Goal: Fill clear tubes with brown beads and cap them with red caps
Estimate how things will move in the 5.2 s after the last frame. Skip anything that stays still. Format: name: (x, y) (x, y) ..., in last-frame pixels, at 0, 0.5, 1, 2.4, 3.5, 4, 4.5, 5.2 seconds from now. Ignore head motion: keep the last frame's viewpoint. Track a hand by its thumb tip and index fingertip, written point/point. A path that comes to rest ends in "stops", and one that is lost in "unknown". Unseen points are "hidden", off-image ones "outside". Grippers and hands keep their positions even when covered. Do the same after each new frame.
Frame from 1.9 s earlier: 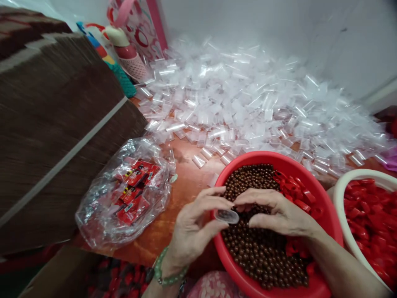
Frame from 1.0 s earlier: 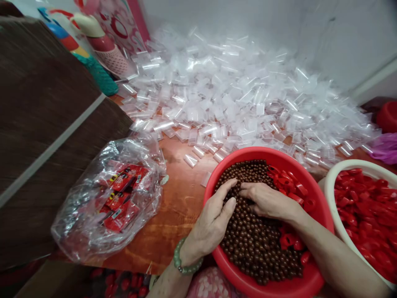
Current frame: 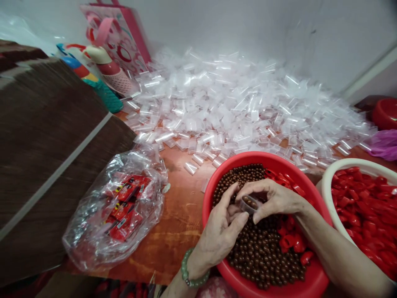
clear plastic tube: (249, 204) (241, 199) (236, 199) (233, 201) (239, 204) (241, 209) (239, 207) (234, 207)
left hand: (247, 213)/(238, 184) (246, 205)/(243, 189) (242, 202)/(243, 192) (239, 202)/(236, 194) (250, 217)/(248, 202) (253, 222)/(252, 211) (247, 213)/(250, 210) (243, 205)/(246, 202)
right hand: (255, 226)/(237, 204) (246, 212)/(232, 189) (243, 205)/(240, 197) (241, 217)/(227, 190) (288, 240)/(282, 236) (252, 201)/(243, 193) (247, 201)/(240, 200) (242, 215)/(231, 198)

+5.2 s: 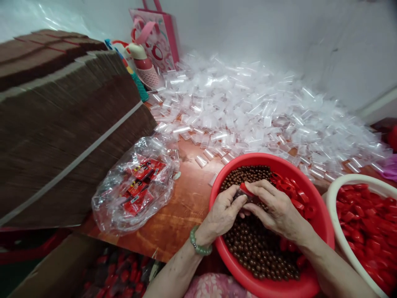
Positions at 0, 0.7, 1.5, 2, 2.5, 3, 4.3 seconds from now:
red flip cap: (246, 189) (254, 190) (241, 189) (237, 190) hidden hidden hidden
clear plastic tube: (213, 179) (213, 179) (213, 179) (213, 179) (213, 179) (214, 178) (256, 189)
left hand: (250, 194)/(252, 195) (253, 198)/(256, 190) (250, 196)/(254, 195) (247, 199)/(247, 188) unknown
right hand: (248, 205)/(240, 187) (260, 192)/(262, 179) (240, 205)/(240, 180) (235, 214)/(236, 181) (250, 201)/(248, 189) (242, 190)/(243, 181) (262, 191)/(254, 191)

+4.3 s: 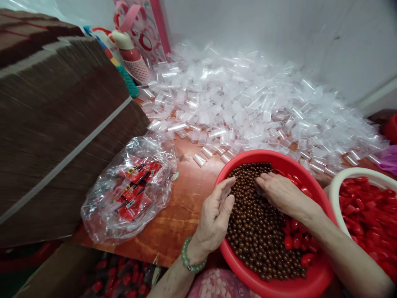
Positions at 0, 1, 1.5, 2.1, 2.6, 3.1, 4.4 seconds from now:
clear plastic tube: (259, 188) (259, 206) (255, 207) (254, 203) (248, 201) (248, 204) (247, 209)
left hand: (233, 197)/(235, 181) (256, 213)/(256, 188) (259, 215)/(262, 193) (260, 212)/(259, 192) (255, 205)/(253, 200) (259, 212)/(254, 200) (262, 218)/(264, 208)
right hand: (265, 189)/(257, 190) (263, 223)/(249, 205) (262, 215)/(252, 198) (263, 209)/(268, 203) (293, 223)/(285, 216) (297, 228)/(287, 230) (251, 202)/(249, 198)

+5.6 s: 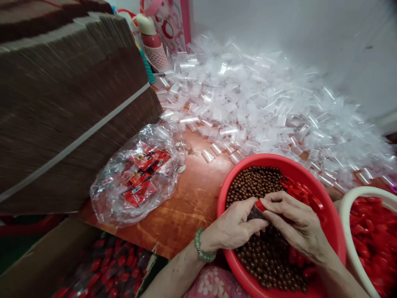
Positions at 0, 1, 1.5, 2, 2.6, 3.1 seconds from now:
clear plastic tube: (256, 214) (258, 212) (256, 211) (255, 215) (255, 217) (272, 222)
red flip cap: (261, 206) (270, 204) (257, 201) (256, 204) hidden hidden
left hand: (268, 225)/(268, 223) (267, 208)/(267, 220) (269, 215)/(274, 213) (275, 217)/(275, 216) (255, 185)/(271, 205) (263, 198)/(275, 206)
right hand: (268, 214)/(262, 213) (278, 209)/(278, 192) (251, 221)/(254, 187) (252, 223)/(254, 192) (252, 219)/(256, 190) (259, 217)/(268, 196)

